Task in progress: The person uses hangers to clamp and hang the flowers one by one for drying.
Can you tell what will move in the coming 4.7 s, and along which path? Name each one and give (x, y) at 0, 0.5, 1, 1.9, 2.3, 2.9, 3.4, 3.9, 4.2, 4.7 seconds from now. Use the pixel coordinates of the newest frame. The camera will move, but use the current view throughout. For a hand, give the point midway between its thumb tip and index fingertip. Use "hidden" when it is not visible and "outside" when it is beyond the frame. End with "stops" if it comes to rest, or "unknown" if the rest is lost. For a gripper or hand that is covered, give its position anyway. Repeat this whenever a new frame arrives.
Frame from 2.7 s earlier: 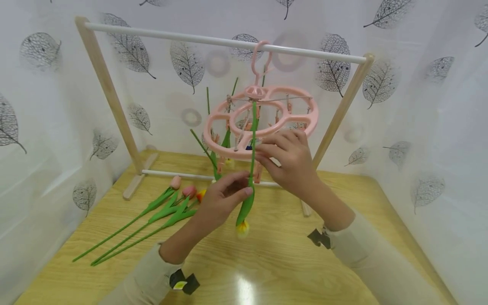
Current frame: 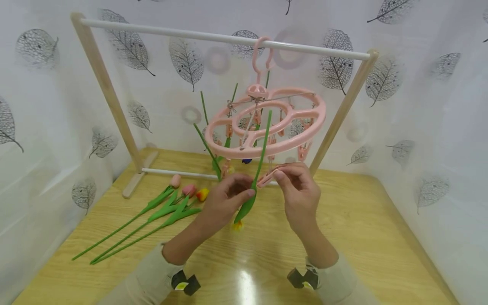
left hand: (253, 188) (255, 189) (254, 192) (255, 188) (254, 187) (248, 184) (206, 186) (168, 206) (157, 222) (151, 233)
right hand: (276, 174) (276, 175) (274, 176) (274, 172) (303, 152) (303, 134) (299, 139) (297, 141) stops

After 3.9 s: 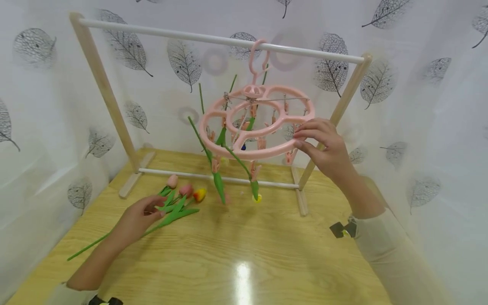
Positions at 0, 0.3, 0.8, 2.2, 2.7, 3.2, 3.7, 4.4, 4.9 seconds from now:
red-orange tulip: (156, 228) (156, 228) (155, 230) (176, 237) (210, 246) (239, 224) (251, 203) (252, 203) (257, 200)
left hand: (166, 206) (154, 222) (147, 233) (165, 241) (199, 247) (226, 226) (238, 206) (243, 205) (249, 202)
right hand: (293, 142) (292, 141) (292, 143) (290, 143) (290, 143) (296, 138) (284, 178) (258, 206) (263, 206)

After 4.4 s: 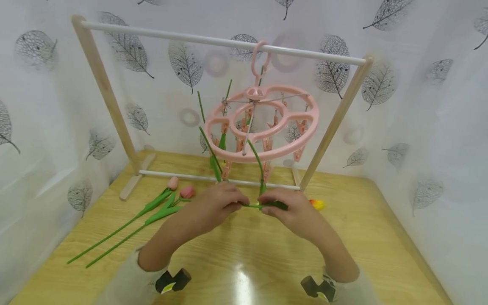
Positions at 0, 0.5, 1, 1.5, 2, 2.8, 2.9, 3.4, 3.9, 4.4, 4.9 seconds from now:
red-orange tulip: (255, 205) (259, 203) (272, 190) (271, 191) (269, 191) (271, 196) stops
left hand: (245, 207) (250, 204) (258, 214) (265, 201) (264, 199) (268, 206) stops
right hand: (259, 208) (265, 208) (275, 200) (268, 199) (265, 199) (278, 176) (280, 174) (276, 175) (279, 175) (294, 162) (316, 123)

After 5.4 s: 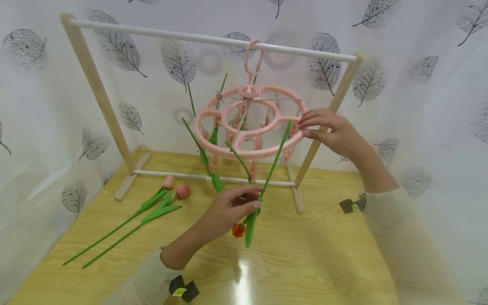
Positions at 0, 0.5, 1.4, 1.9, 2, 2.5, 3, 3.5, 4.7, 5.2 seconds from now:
red-orange tulip: (263, 191) (256, 184) (246, 176) stops
left hand: (261, 198) (255, 191) (245, 181) stops
right hand: (304, 132) (292, 144) (253, 147) (250, 143) (252, 143) (266, 142) (267, 155) (265, 164) (262, 169) (260, 166)

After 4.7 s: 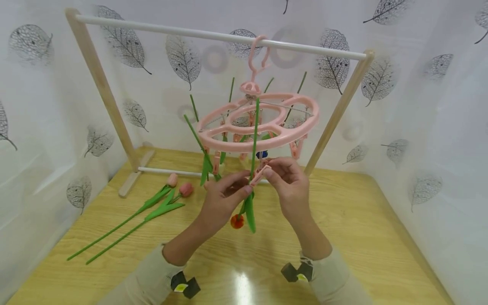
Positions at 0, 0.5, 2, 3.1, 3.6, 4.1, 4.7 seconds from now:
red-orange tulip: (252, 176) (252, 175) (241, 172) stops
left hand: (250, 181) (251, 180) (240, 176) (127, 212) (125, 223) (120, 214) (132, 219)
right hand: (267, 169) (265, 166) (302, 124) (298, 129) (299, 130) (299, 131) (302, 128)

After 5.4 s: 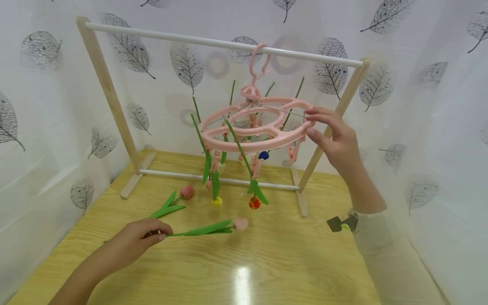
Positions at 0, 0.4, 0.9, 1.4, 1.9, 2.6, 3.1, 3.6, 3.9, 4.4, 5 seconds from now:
pale pink tulip: (181, 234) (228, 221) (251, 210) (255, 208) (275, 189) (276, 199) (276, 198) (275, 199) (273, 198) (269, 190) (265, 187)
left hand: (171, 236) (216, 223) (243, 209) (252, 207) (260, 211) (269, 202) (272, 205) (272, 205) (270, 205) (265, 197) (261, 194)
right hand: (309, 125) (294, 172) (263, 213) (266, 213) (284, 200) (273, 205) (274, 202) (273, 204) (276, 198) (314, 118) (305, 125)

